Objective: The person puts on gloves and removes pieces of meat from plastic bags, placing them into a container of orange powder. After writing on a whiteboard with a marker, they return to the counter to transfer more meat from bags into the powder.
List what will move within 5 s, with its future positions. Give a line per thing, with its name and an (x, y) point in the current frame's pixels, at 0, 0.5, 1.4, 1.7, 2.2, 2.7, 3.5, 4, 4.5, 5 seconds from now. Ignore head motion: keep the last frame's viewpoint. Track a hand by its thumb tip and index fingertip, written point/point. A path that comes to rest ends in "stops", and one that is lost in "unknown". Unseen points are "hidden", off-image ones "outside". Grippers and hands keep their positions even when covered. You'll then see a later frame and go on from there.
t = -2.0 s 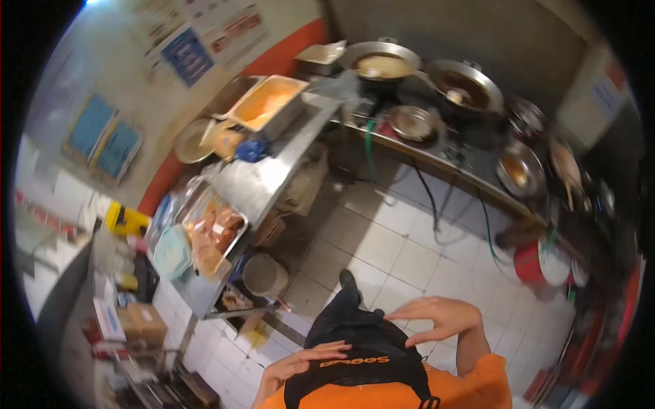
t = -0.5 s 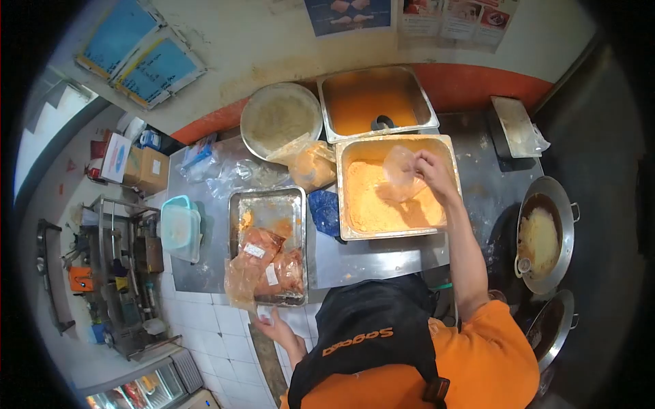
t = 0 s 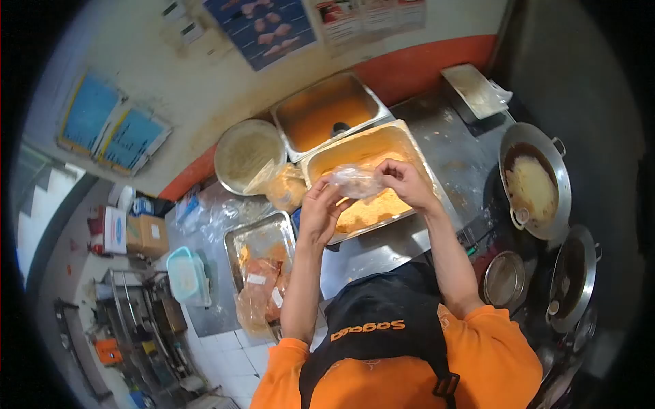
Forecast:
left hand: (338, 185)/(341, 176) (362, 201)/(360, 183) (365, 195)/(361, 179) (365, 192)/(347, 183) (365, 197)/(363, 197) (390, 208)/(388, 211) (351, 192)/(339, 182) (348, 183)/(350, 176) (325, 173)/(331, 174) (337, 189)/(353, 190)
right hand: (377, 179)/(375, 180) (375, 174)/(366, 179) (369, 201)/(364, 189) (370, 167)/(365, 162) (364, 164)/(363, 145) (384, 164)/(388, 151) (366, 173)/(372, 172) (374, 174)/(374, 170) (354, 169)/(350, 168) (362, 159)/(356, 164)

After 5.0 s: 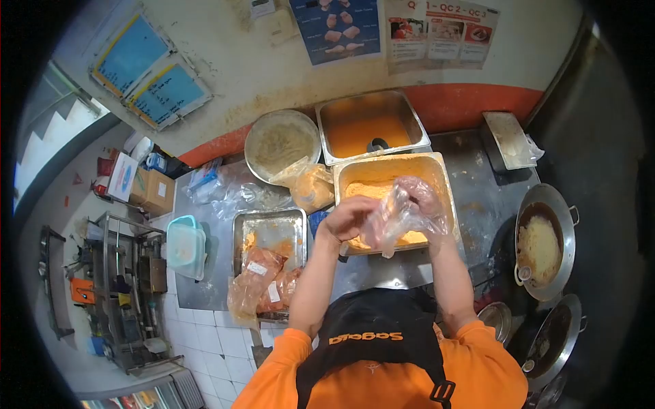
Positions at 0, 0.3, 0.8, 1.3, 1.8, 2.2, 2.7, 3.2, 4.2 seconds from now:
clear plastic bag of raw meat: (257, 273) (257, 273) (257, 273) (257, 273) (257, 273) (257, 273) (257, 273) (257, 273) (244, 283)
left hand: (373, 206)/(387, 211) (386, 217)/(390, 211) (374, 208)/(381, 198) (382, 188)/(386, 188) (348, 178)/(369, 177) (335, 179)/(368, 171) (323, 178)/(350, 159) (271, 225)/(297, 200) (220, 340)/(221, 331)
right hand: (405, 185)/(397, 188) (380, 213)/(381, 207) (387, 201)/(389, 190) (418, 176)/(419, 165) (369, 207)/(368, 199) (360, 212)/(359, 202) (353, 202)/(347, 196) (303, 250)/(299, 247) (246, 282)/(246, 280)

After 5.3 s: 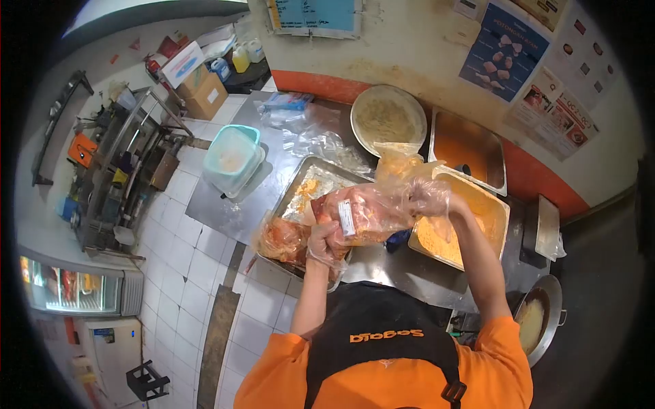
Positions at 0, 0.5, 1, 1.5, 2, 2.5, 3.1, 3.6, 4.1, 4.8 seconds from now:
clear plastic bag of raw meat: (365, 213) (378, 209) (382, 211) (387, 217) (397, 211) (407, 200) (409, 219) (411, 227) (414, 240) (415, 237)
piece of raw meat: hidden hidden hidden hidden (444, 200) (466, 215) stops
left hand: (334, 224)/(342, 204) (341, 194)/(355, 181) (375, 215)/(379, 191) (383, 213)/(385, 193) (360, 199)/(373, 189) (344, 203)/(368, 190) (384, 191)/(401, 192) (396, 195)/(412, 191) (408, 233)/(420, 219) (408, 211)/(414, 213)
right hand: (399, 210)/(396, 202) (406, 222)/(402, 208) (398, 220)/(392, 201) (408, 218)/(406, 205) (447, 197)/(446, 186) (505, 200)/(508, 189) (451, 231)/(444, 229) (433, 242)/(437, 235) (453, 256)/(453, 254) (439, 256)/(437, 243)

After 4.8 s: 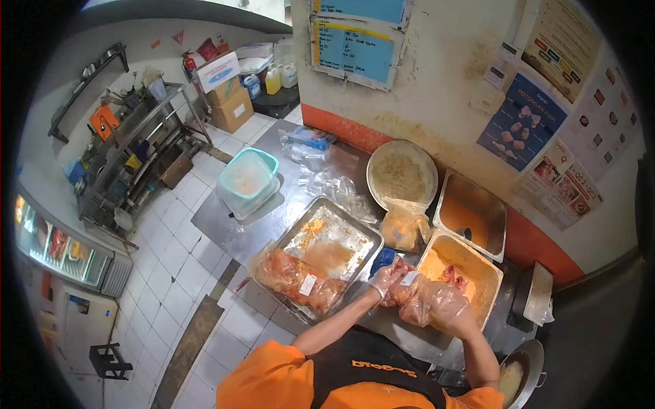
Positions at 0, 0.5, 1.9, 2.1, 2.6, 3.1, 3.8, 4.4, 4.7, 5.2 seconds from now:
clear plastic bag of raw meat: (407, 291) (409, 295) (396, 265) (398, 279) (398, 284) (394, 281) (399, 279) (394, 254) (409, 263) (366, 228)
piece of raw meat: hidden hidden hidden hidden hidden hidden (432, 267) (463, 278) (457, 277) (457, 277)
left hand: (405, 267)/(410, 269) (403, 262)/(405, 275) (336, 245)/(364, 241) (353, 248)/(380, 248) (400, 264)/(402, 266) (386, 255)/(406, 249) (382, 265)/(398, 259) (369, 281)/(379, 271) (396, 296)/(401, 289) (309, 272)/(306, 259)
right hand: (426, 314)/(426, 302) (416, 312)/(415, 297) (485, 283)/(487, 275) (467, 285)/(463, 277) (422, 295)/(419, 289) (406, 299)/(402, 284) (449, 283)/(452, 275) (489, 290)/(496, 272) (429, 293)/(440, 264) (376, 233)/(384, 216)

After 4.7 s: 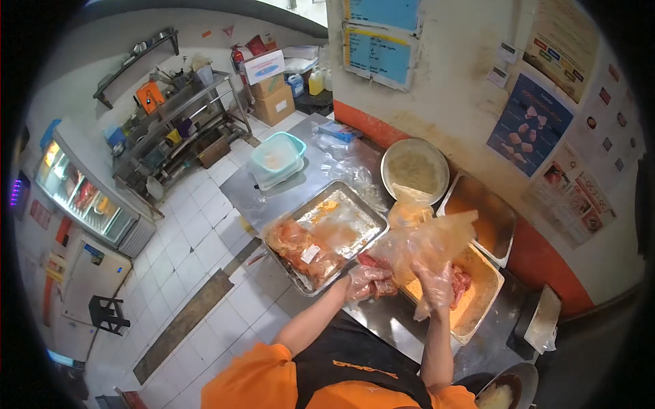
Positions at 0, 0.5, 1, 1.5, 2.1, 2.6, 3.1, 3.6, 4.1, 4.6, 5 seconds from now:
clear plastic bag of raw meat: (409, 251) (374, 213) (368, 218) (361, 219) stops
clear plastic bag of marinated meat: (303, 251) (305, 250) (307, 254) (310, 253) (301, 238) (301, 234) (298, 231) stops
left hand: (386, 271)/(393, 267) (310, 233)/(311, 223) (286, 247)/(302, 228) (289, 240)/(299, 233) (280, 208)/(284, 204) (265, 194)/(269, 190) (308, 245)/(328, 222) (301, 246)/(323, 231) (308, 245)/(325, 225) (305, 245)/(319, 235) (313, 267)/(333, 255)
right hand: (415, 267)/(432, 243) (377, 210)/(386, 195) (353, 217)/(365, 207) (332, 249)/(346, 239) (309, 245)/(316, 227) (313, 223)/(321, 222) (337, 219)/(328, 220) (371, 227)/(367, 233) (329, 214)/(334, 204) (324, 256)/(328, 242) (328, 241)/(328, 235)

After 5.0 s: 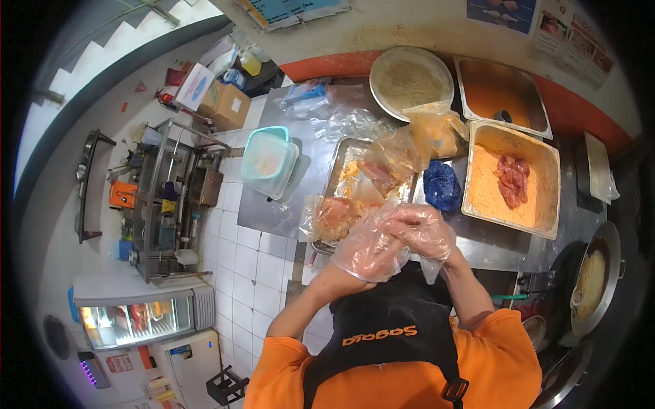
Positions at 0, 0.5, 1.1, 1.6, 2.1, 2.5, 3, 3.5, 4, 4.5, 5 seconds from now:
left hand: (390, 265)/(405, 241) (307, 264)/(317, 235) (190, 218)/(180, 206) (240, 195)/(243, 193) (226, 200)/(225, 193) (301, 247)/(302, 200) (367, 249)/(372, 179) (487, 251)/(505, 191) (510, 229)/(522, 189) (286, 194)/(280, 195) (267, 207)/(263, 204)
right hand: (389, 230)/(384, 221) (333, 220)/(333, 221) (249, 199)/(250, 187) (274, 187)/(286, 181) (337, 171)/(347, 166) (376, 180)/(392, 176) (413, 197)/(435, 180) (505, 210)/(513, 197) (501, 223)/(500, 203) (444, 249)/(439, 217) (286, 211)/(288, 203)

